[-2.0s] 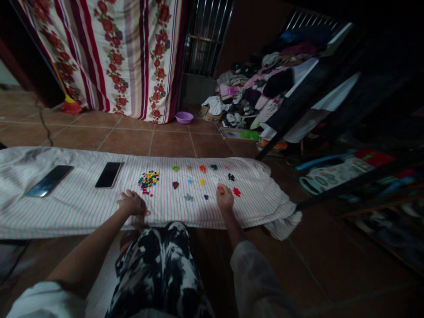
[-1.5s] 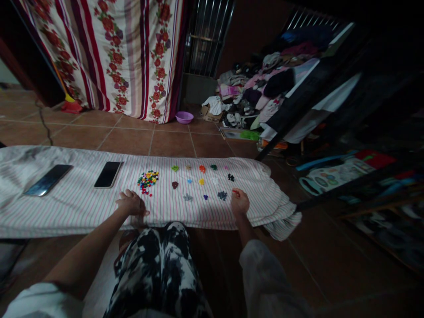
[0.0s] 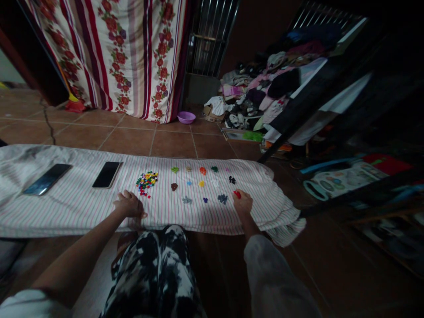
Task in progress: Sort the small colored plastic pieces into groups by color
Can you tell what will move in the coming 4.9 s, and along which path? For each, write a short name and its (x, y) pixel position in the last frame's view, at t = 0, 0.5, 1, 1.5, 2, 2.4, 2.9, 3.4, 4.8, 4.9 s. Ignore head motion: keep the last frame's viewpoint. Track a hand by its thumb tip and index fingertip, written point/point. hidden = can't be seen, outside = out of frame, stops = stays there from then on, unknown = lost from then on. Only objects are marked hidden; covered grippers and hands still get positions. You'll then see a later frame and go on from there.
small dark blue plastic piece: hidden hidden hidden hidden hidden hidden hidden (144, 188) (158, 193) (163, 195)
right hand: (235, 194)/(234, 192) (236, 193)/(234, 192) (236, 197)/(234, 192) (237, 196)/(235, 193) (228, 197)/(225, 193) (195, 202)/(190, 199) (156, 200)/(152, 199) (142, 194)/(143, 193) (160, 196)/(156, 194) (165, 197)/(161, 195)

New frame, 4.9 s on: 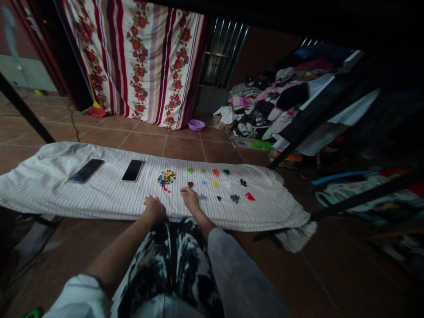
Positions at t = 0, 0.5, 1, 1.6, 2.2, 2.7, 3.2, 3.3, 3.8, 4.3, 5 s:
small dark blue plastic piece: (182, 191) (213, 195) (221, 199) (219, 198) hidden hidden hidden hidden hidden hidden hidden
left hand: (173, 219)/(165, 208) (169, 217)/(161, 210) (165, 218)/(160, 212) (161, 220)/(160, 212) (169, 221)/(161, 212) (169, 216)/(161, 209) (168, 217)/(164, 211) (167, 215)/(163, 209) (161, 211)/(163, 207) (162, 208)/(162, 206) (162, 205)/(162, 206)
right hand: (183, 193)/(179, 191) (214, 197)/(210, 195) (222, 203)/(220, 197) (217, 200)/(216, 196) (219, 200)/(217, 196) (208, 193)/(204, 191) (177, 189)/(174, 188) (176, 188)/(172, 187) (166, 185)/(162, 184) (162, 180)/(161, 182) (160, 182)/(158, 181)

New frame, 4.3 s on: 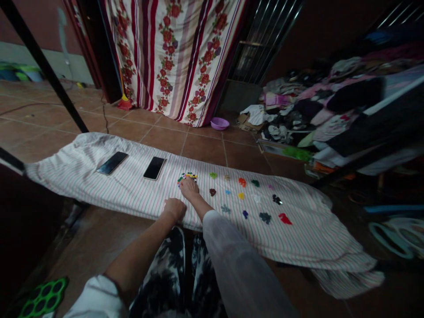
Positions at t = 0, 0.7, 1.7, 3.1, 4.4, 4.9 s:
small dark blue plastic piece: hidden (177, 182) (229, 200) (246, 215) hidden hidden
right hand: (182, 183)/(180, 184) (179, 185)/(178, 184) (232, 203)/(226, 199) (248, 221)/(244, 214) (196, 195)/(191, 190) (184, 184)/(180, 180)

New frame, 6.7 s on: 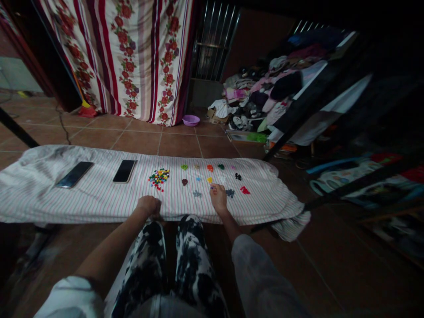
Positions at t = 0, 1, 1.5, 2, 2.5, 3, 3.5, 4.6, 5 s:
small red plastic piece: hidden hidden hidden hidden (162, 190) (162, 189) (165, 189) (231, 190) (247, 194)
right hand: (213, 190)/(209, 186) (220, 197)/(214, 191) (219, 198)/(214, 190) (219, 195)/(214, 189) (189, 188)/(183, 185) (163, 192)/(160, 190) (166, 191)/(164, 190) (233, 193)/(229, 190) (250, 197)/(247, 193)

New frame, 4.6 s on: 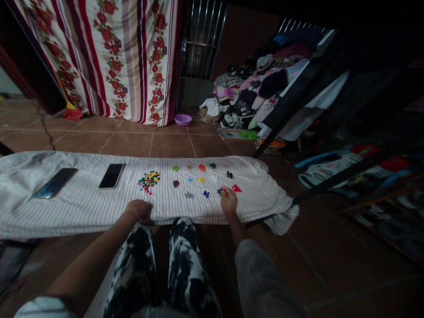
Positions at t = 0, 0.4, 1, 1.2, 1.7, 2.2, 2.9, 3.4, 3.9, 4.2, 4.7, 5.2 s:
small red plastic piece: (222, 189) (239, 191) (240, 192) (239, 192) hidden hidden hidden hidden hidden hidden hidden hidden
right hand: (224, 192)/(220, 189) (241, 195)/(239, 191) (243, 194)/(241, 191) (237, 193)/(240, 189) (232, 188)/(234, 187) (234, 188)/(235, 188) (234, 188)/(233, 187) (234, 188)/(232, 187) (245, 188)/(242, 187) (240, 200)/(238, 200) (243, 192)/(239, 188) (243, 192)/(237, 187)

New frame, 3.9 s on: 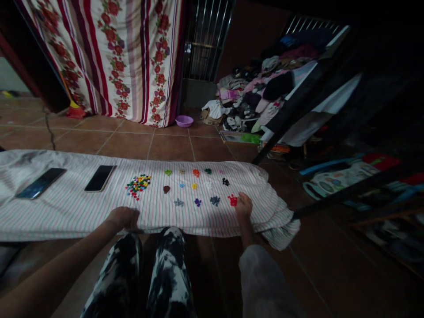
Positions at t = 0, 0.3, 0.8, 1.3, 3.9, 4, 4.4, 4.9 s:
right hand: (240, 197)/(237, 195) (234, 209)/(231, 209) (238, 201)/(234, 196) (238, 201)/(232, 195) (186, 214)/(180, 206) (185, 214)/(180, 206) (185, 214)/(180, 206) (161, 200)/(162, 203)

